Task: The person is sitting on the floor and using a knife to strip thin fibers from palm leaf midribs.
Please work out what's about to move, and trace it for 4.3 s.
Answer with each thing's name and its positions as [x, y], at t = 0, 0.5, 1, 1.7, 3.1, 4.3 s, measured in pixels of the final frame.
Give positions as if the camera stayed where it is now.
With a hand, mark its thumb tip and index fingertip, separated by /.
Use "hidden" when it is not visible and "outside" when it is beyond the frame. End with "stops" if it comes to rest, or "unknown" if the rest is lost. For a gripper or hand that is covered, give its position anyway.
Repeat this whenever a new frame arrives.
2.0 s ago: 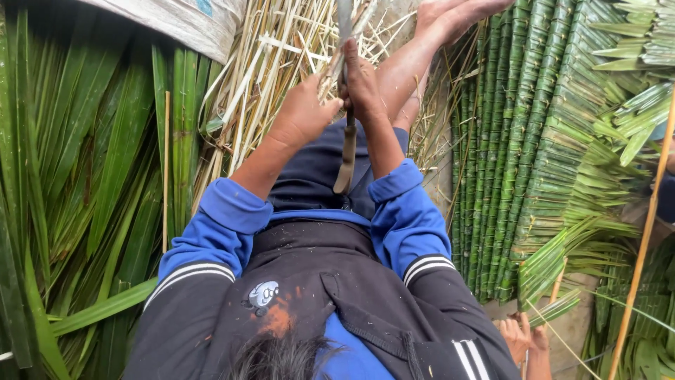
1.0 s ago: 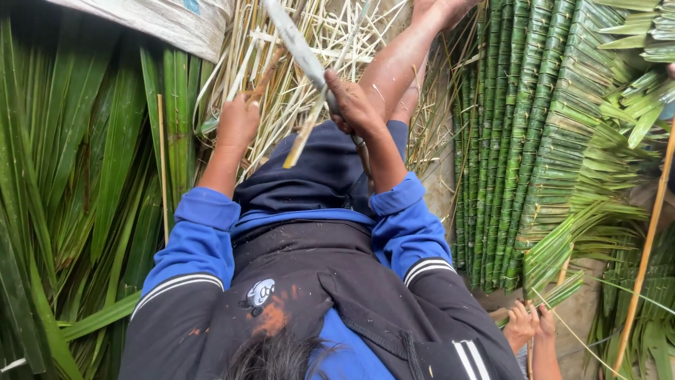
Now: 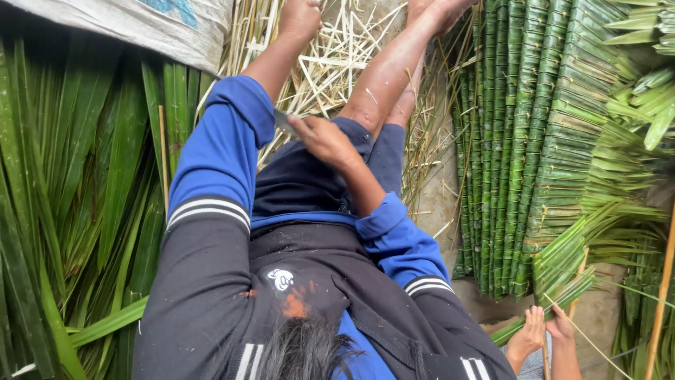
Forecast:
long knife with wooden handle: [306, 133] [394, 113] [324, 104] [315, 110] [316, 108] [338, 72]
long green palm midrib strip: [299, 21] [299, 26] [316, 65] [307, 88] [317, 95] [329, 45]
left hand: [314, 16]/[321, 9] [287, 43]/[295, 31] [303, 86]/[305, 89] [301, 100]/[299, 105] [299, 103]/[298, 107] [322, 63]/[323, 65]
right hand: [294, 120]/[303, 136] [387, 113]/[391, 105] [334, 118]/[338, 113] [322, 121]/[328, 130] [320, 114]/[326, 132] [341, 80]/[348, 101]

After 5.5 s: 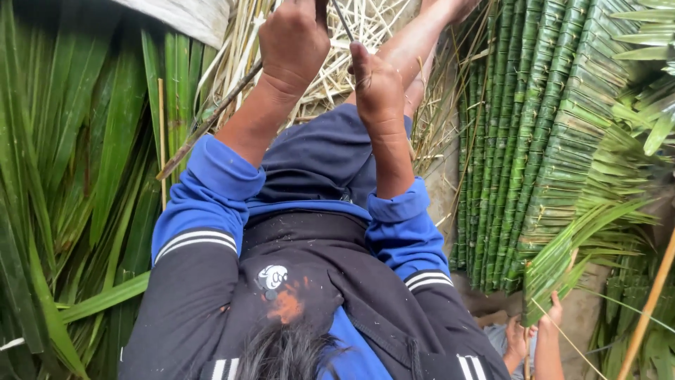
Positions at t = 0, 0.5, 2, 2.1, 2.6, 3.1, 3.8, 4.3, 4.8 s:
long knife with wooden handle: [352, 42] [357, 31] [334, 64] [332, 61] [335, 59] [354, 61] [335, 73] [329, 60] [352, 62]
long green palm midrib strip: [301, 26] [342, 33] [306, 40] [305, 42] [310, 38] [295, 44] [316, 31] [315, 31] [318, 40]
left hand: [314, 16]/[310, 4] [345, 40]/[338, 28] [306, 44]/[306, 48] [305, 45]/[303, 49] [311, 40]/[318, 48] [301, 41]/[300, 33] [307, 43]/[309, 49] [307, 47]/[308, 46] [310, 48]/[307, 52]
right hand: [357, 51]/[373, 57] [364, 35]/[374, 48] [335, 70]/[347, 98] [334, 66]/[343, 99] [347, 56]/[327, 93] [367, 63]/[341, 89] [340, 81]/[348, 106] [327, 65]/[340, 94] [365, 67]/[337, 94]

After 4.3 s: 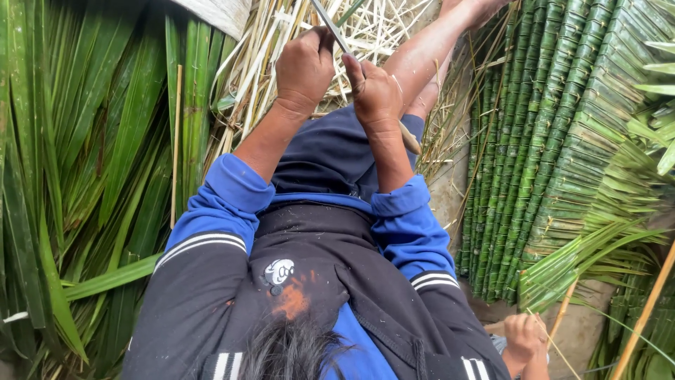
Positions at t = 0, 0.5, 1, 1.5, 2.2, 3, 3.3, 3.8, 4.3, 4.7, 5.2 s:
long knife with wooden handle: [349, 55] [371, 58] [358, 70] [353, 50] [351, 69] [344, 65] [366, 92] [351, 158] [349, 169] [352, 180] [352, 180]
long green palm midrib strip: [337, 24] [339, 34] [347, 39] [338, 33] [323, 37] [323, 40] [317, 44] [252, 23] [287, 32] [318, 65] [324, 62]
left hand: [328, 41]/[329, 40] [331, 42]/[327, 46] [332, 43]/[330, 42] [327, 42]/[329, 40] [323, 58]/[327, 63] [319, 54]/[320, 57] [302, 49]/[304, 53] [271, 11]/[270, 11] [283, 38]/[285, 28] [306, 75]/[308, 66] [320, 75]/[321, 65]
right hand: [347, 59]/[357, 90] [386, 64]/[355, 90] [367, 74]/[359, 98] [358, 55]/[343, 86] [358, 74]/[353, 103] [347, 63]/[346, 99] [370, 92]/[363, 119] [343, 162]/[367, 143] [362, 160]/[368, 138] [336, 67]/[332, 54] [325, 59]/[326, 44]

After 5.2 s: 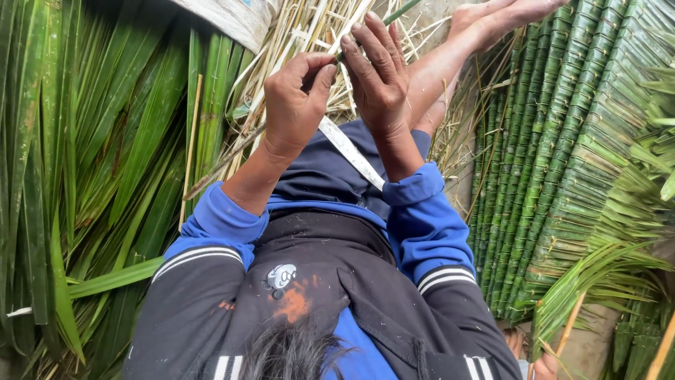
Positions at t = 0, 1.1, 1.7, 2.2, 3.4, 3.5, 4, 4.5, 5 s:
long green palm midrib strip: [337, 58] [316, 62] [305, 44] [306, 52] [366, 72] [363, 85] [348, 76] [324, 117] [309, 113]
left hand: [333, 71]/[335, 60] [305, 73]/[302, 71] [297, 52]/[298, 47] [303, 59]/[307, 54] [275, 53]/[280, 37] [315, 56]/[319, 61] [305, 113]/[310, 108] [210, 222]/[211, 224] [155, 240]/[156, 229]
right hand: [338, 55]/[340, 41] [318, 60]/[322, 59] [309, 46]/[307, 43] [310, 54]/[308, 53] [303, 104]/[308, 111] [296, 116]/[300, 120] [353, 102]/[373, 83] [423, 38]/[406, 39] [357, 60]/[347, 60]

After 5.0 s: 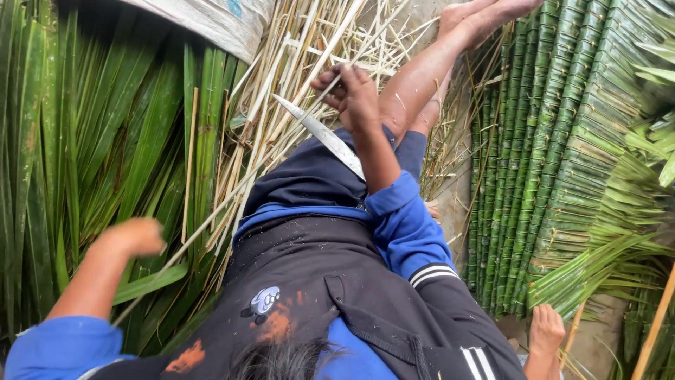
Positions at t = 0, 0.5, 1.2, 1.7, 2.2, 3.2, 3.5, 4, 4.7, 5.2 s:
long knife with wooden handle: [350, 159] [350, 159] [355, 178] [407, 135] [343, 91] [335, 79] [331, 70] [391, 39] [373, 59] [368, 60]
long green palm midrib strip: [301, 121] [297, 117] [307, 73] [314, 60] [319, 54] [306, 64] [306, 72] [330, 88] [335, 105] [349, 85]
left hand: [154, 253]/[154, 242] [336, 20]/[338, 25] [303, 58]/[308, 58] [306, 71]/[313, 73] [311, 79]/[317, 78] [297, 85]/[300, 76] [304, 89]/[305, 82] [311, 110]/[311, 111] [313, 137]/[315, 133] [337, 101]/[341, 99]
right hand: [345, 68]/[336, 68] [288, 133]/[277, 139] [363, 197]/[373, 183] [407, 156]/[416, 163] [350, 107]/[377, 118] [340, 88]/[363, 104] [335, 82]/[363, 96] [386, 47]/[402, 71] [374, 54]/[370, 40] [378, 68]/[378, 47]

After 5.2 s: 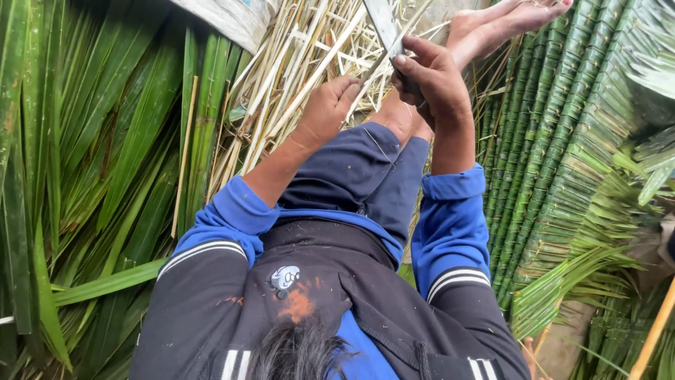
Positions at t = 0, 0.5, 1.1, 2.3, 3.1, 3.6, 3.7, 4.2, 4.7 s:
long knife with wooden handle: [394, 47] [453, 35] [381, 56] [411, 52] [387, 69] [463, 23] [475, 19] [368, 78] [461, 27]
long green palm midrib strip: [369, 74] [365, 68] [394, 37] [376, 63] [405, 56] [406, 71] [403, 61] [391, 60] [395, 75]
left hand: [356, 89]/[359, 88] [348, 94]/[355, 85] [370, 64]/[378, 58] [364, 70]/[374, 73] [372, 85]/[374, 84] [372, 98]/[376, 96] [368, 92]/[374, 91] [365, 80]/[366, 89] [366, 93]/[371, 97]
right hand: [401, 58]/[401, 36] [451, 37]/[446, 34] [386, 71]/[387, 44] [414, 66]/[412, 40] [391, 84]/[387, 70] [457, 28]/[454, 22] [467, 30]/[462, 15] [373, 99]/[370, 60] [451, 35]/[447, 9]

